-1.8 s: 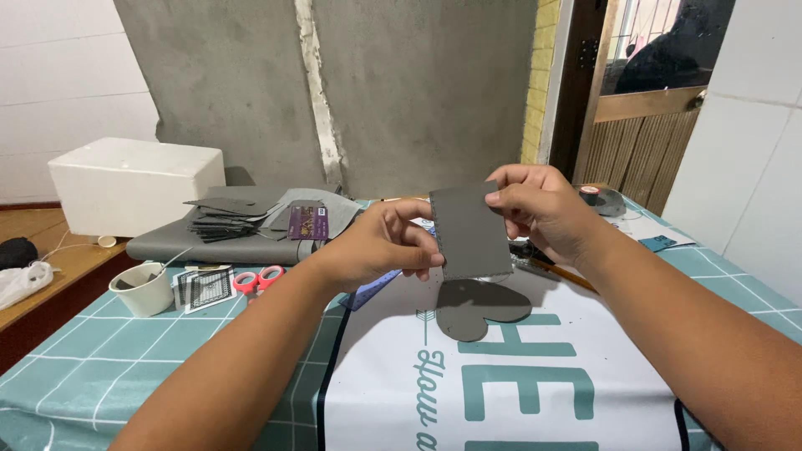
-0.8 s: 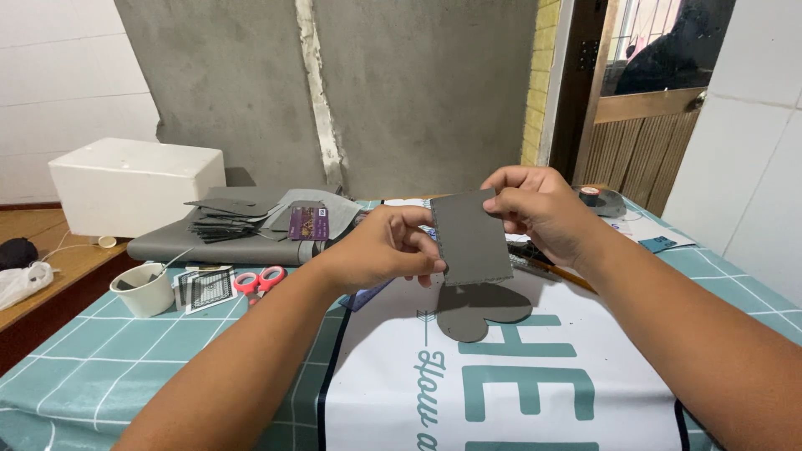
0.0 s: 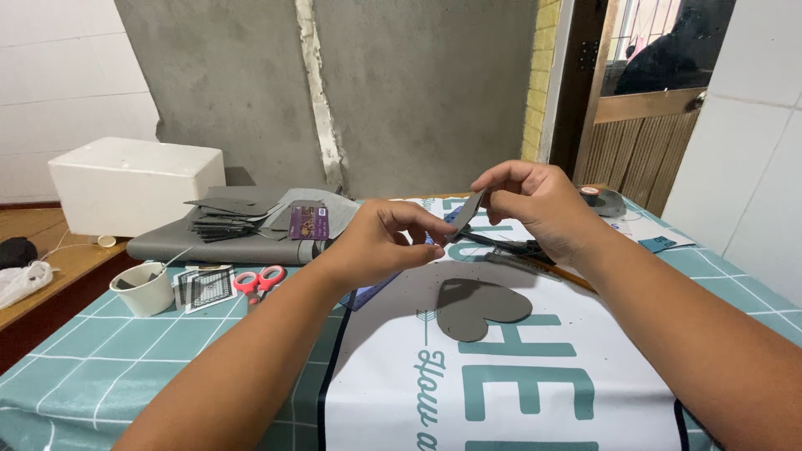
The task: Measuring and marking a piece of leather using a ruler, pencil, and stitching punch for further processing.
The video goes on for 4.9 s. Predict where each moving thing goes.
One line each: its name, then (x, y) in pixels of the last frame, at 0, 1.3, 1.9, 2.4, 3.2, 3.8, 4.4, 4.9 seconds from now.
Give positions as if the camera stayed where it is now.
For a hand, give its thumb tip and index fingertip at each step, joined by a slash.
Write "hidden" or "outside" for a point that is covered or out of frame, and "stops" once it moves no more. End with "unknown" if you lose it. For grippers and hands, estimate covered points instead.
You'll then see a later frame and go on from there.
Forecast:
gray rectangular leather piece: (466, 214) (457, 204) (454, 217) (454, 219) (451, 216) (450, 227) stops
left hand: (441, 255)/(455, 230) (427, 209)/(428, 204) (423, 206)/(423, 203) (417, 204)/(416, 202) (420, 204)/(420, 202) (411, 200)/(416, 203) (409, 200)/(414, 204) (417, 199)/(419, 199)
right hand: (490, 207)/(478, 189) (473, 206)/(475, 188) (473, 199)/(473, 190) (470, 200)/(472, 190) (476, 206)/(476, 188) (485, 197)/(475, 188) stops

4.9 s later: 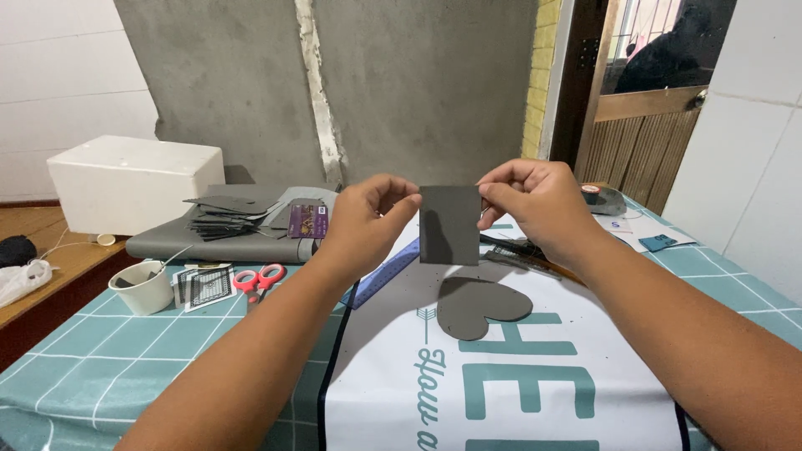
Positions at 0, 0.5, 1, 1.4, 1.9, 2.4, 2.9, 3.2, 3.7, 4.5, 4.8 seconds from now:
gray rectangular leather piece: (450, 225) (437, 207) (454, 177) (474, 166) (482, 233) (490, 261) (489, 274) (489, 276) (484, 282) stops
left hand: (416, 197)/(418, 196) (415, 207)/(425, 213) (446, 214)/(453, 197) (434, 218)/(443, 215) (421, 242)/(435, 210) (439, 279)/(449, 272) (444, 287)/(452, 269) (445, 292)/(459, 283) (394, 234)/(396, 233) (397, 264)/(388, 245) (391, 266)/(377, 271)
right hand: (485, 193)/(478, 187) (467, 184)/(451, 205) (473, 174)/(477, 178) (479, 178)/(491, 178) (496, 231)/(490, 211) (504, 261)/(499, 250) (487, 302)/(471, 285) (485, 302)/(469, 289) (489, 270)/(479, 263) (490, 308)/(472, 282) (490, 307)/(472, 281)

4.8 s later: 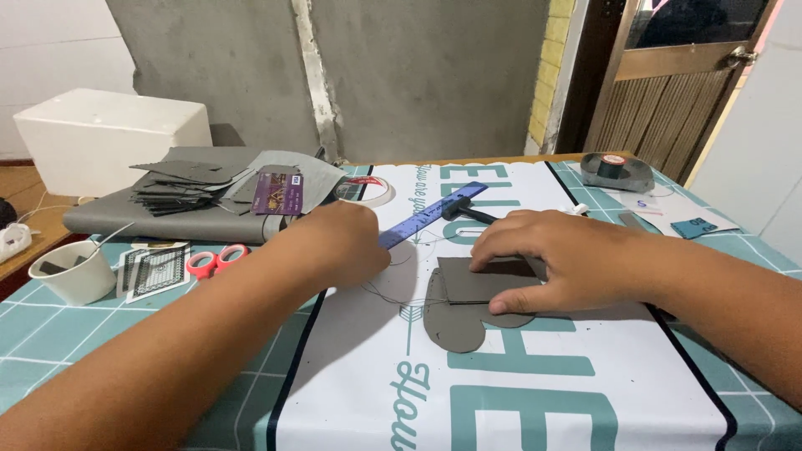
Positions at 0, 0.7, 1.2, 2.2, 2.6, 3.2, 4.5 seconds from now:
blue transparent ruler: (391, 237) (396, 230) (363, 190) (466, 213) (457, 264) (460, 282) (461, 282)
left hand: (374, 254)/(360, 258) (383, 254)/(364, 232) (356, 215)/(346, 201) (461, 231)/(472, 220) (444, 270)/(471, 279) (442, 306)/(461, 304) (437, 304)/(473, 297)
right hand: (495, 312)/(474, 276) (497, 310)/(476, 276) (496, 310)/(478, 275) (512, 236)/(494, 178) (510, 279)/(484, 274) (511, 309)/(485, 291) (510, 311)/(496, 303)

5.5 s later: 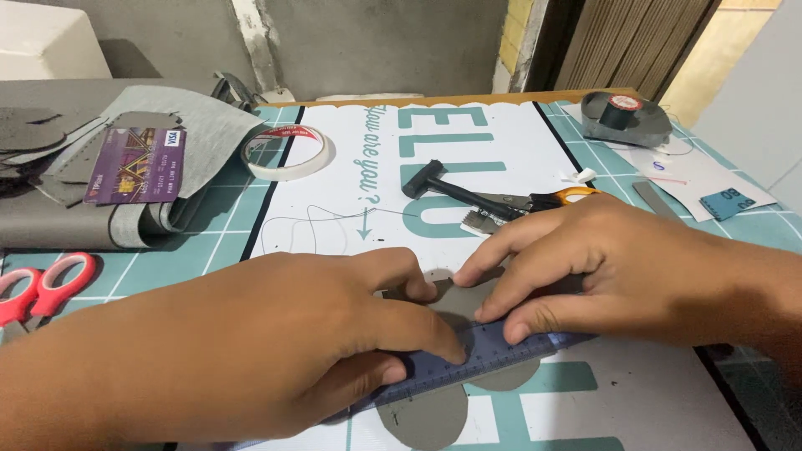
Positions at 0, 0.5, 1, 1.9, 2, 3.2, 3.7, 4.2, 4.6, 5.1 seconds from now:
gray rectangular leather piece: (466, 319) (451, 324) (434, 318) (446, 286) (439, 279) (448, 346) (448, 346) (448, 346) (450, 351) (457, 355)
gray heart-shaped leather piece: (449, 388) (449, 388) (449, 388) (439, 383) (453, 412) (498, 185) stops
blue transparent ruler: (445, 363) (428, 363) (417, 345) (438, 297) (434, 285) (430, 328) (421, 323) (398, 308) (399, 317) (405, 313)
left hand: (391, 367)/(456, 365) (371, 371)/(437, 359) (379, 384)/(424, 347) (421, 326)/(372, 329) (364, 301)/(356, 312) (331, 369)/(351, 320) (332, 371)/(350, 306) (352, 365)/(404, 293) (359, 337)/(415, 289) (362, 337)/(415, 299)
right hand: (508, 332)/(480, 329) (486, 325)/(462, 312) (506, 373)/(500, 356) (513, 392)/(524, 400) (526, 420)/(564, 435) (493, 345)/(450, 299) (485, 326)/(453, 288) (478, 394)/(420, 309) (469, 353)/(473, 348) (496, 379)/(477, 373)

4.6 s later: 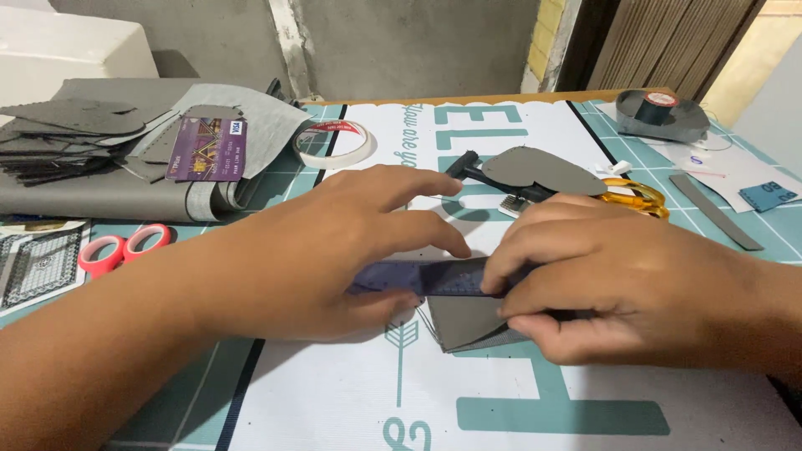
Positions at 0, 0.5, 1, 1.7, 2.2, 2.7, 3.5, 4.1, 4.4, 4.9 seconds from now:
blue transparent ruler: (449, 278) (454, 276) (458, 314) (463, 324) (464, 326) (477, 327) (477, 327) (477, 315) stops
left hand: (408, 301)/(461, 258) (412, 299)/(459, 269) (419, 316)/(455, 310) (428, 347)/(438, 355) (427, 353)/(440, 353) (423, 357)/(442, 348) (426, 357)/(444, 344) (417, 342)/(443, 335) (422, 338)/(434, 338) (428, 339)/(431, 340)
right hand: (511, 318)/(513, 315) (538, 337)/(518, 337) (541, 332)/(496, 307) (541, 333)/(494, 314) (539, 335)/(492, 312) (582, 258)/(586, 265) (582, 325)/(583, 301) (578, 311)/(576, 289) (573, 199)/(578, 205) (583, 230)/(593, 230)

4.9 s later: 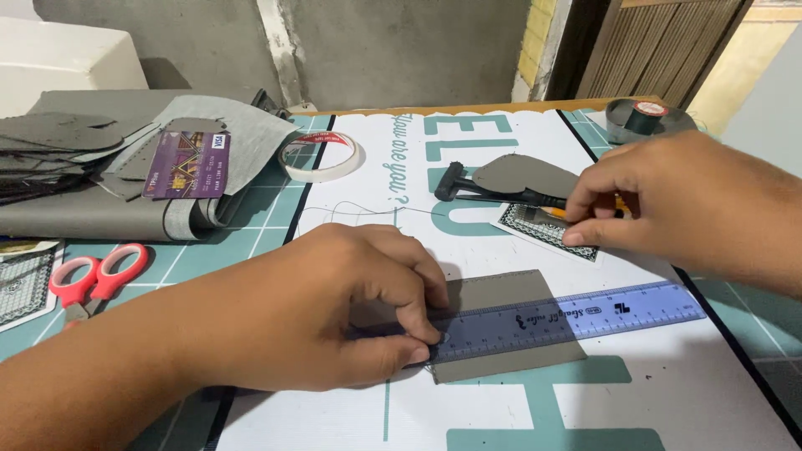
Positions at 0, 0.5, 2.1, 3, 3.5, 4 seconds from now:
blue transparent ruler: (466, 335) (466, 335) (426, 325) stops
metal stitching punch: (561, 224) (556, 216) (446, 251) (444, 296) (456, 314) (465, 326)
left hand: (416, 359)/(419, 359) (422, 359)/(428, 354) (400, 340)/(430, 310) (398, 346)/(410, 313) (396, 344)/(417, 314) (400, 342)/(410, 312)
right hand: (574, 240)/(584, 240) (576, 203)/(606, 209) (480, 218)/(478, 273) (451, 291)/(457, 326) unknown

